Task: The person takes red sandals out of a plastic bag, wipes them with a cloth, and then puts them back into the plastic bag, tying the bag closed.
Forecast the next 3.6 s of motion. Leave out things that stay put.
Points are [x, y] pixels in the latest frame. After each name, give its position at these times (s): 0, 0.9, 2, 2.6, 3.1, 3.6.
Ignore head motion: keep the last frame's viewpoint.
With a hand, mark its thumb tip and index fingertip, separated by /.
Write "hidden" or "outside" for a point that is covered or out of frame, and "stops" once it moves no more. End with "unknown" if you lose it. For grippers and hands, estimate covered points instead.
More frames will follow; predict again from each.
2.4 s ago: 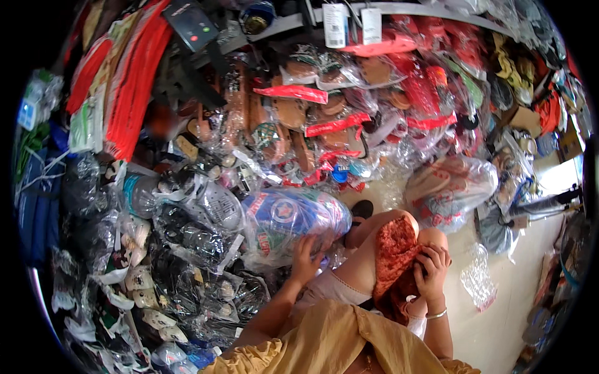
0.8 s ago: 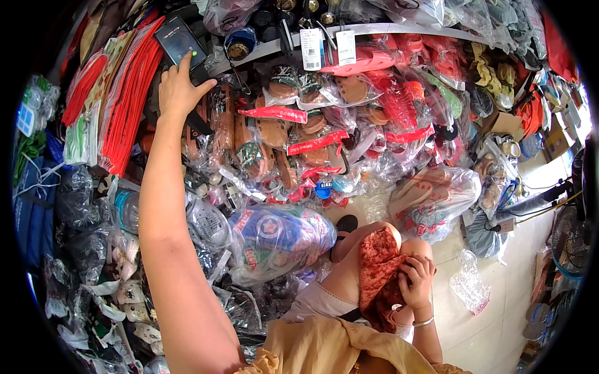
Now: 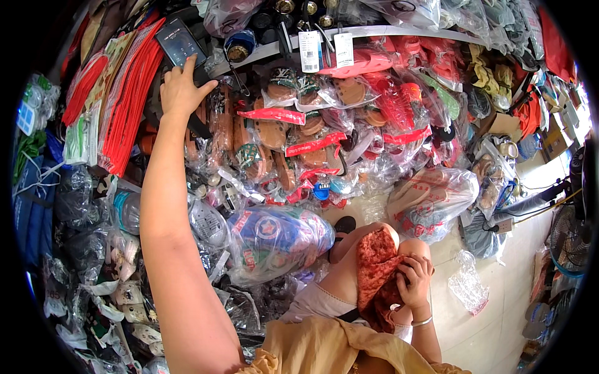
rust-red cloth: [378, 275] [379, 273] [398, 274] [415, 250] [411, 244] [411, 246]
left hand: [212, 83]/[193, 54] [229, 134]/[210, 108] [272, 252]/[257, 237] [264, 252]/[249, 239] [250, 225]/[236, 215] [237, 202]/[229, 200]

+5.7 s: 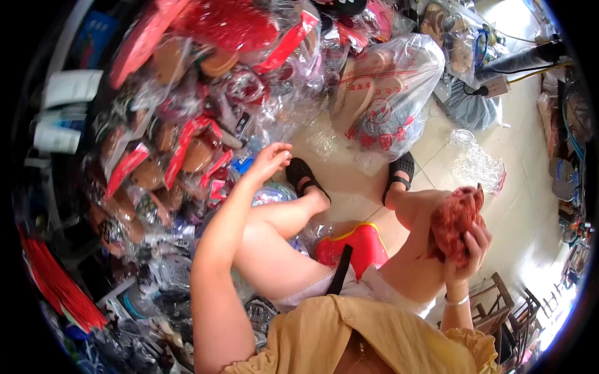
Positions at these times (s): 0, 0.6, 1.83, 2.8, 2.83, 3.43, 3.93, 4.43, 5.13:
rust-red cloth: [456, 224] hidden [473, 231] [469, 224] [469, 225] [442, 237] [304, 286] [348, 228] [358, 252]
beige sandals in a clear bag with a red strip: hidden hidden [309, 135] [303, 132] [306, 134] [343, 191] [361, 198] [333, 246] [328, 241]
left hand: [286, 153]/[288, 148] [290, 118]/[296, 118] [301, 137]/[300, 139] [304, 132]/[302, 133] [306, 135]/[304, 136] [330, 236]/[325, 208] [302, 274]/[293, 245] [317, 264]/[317, 240] [305, 257]/[305, 229]

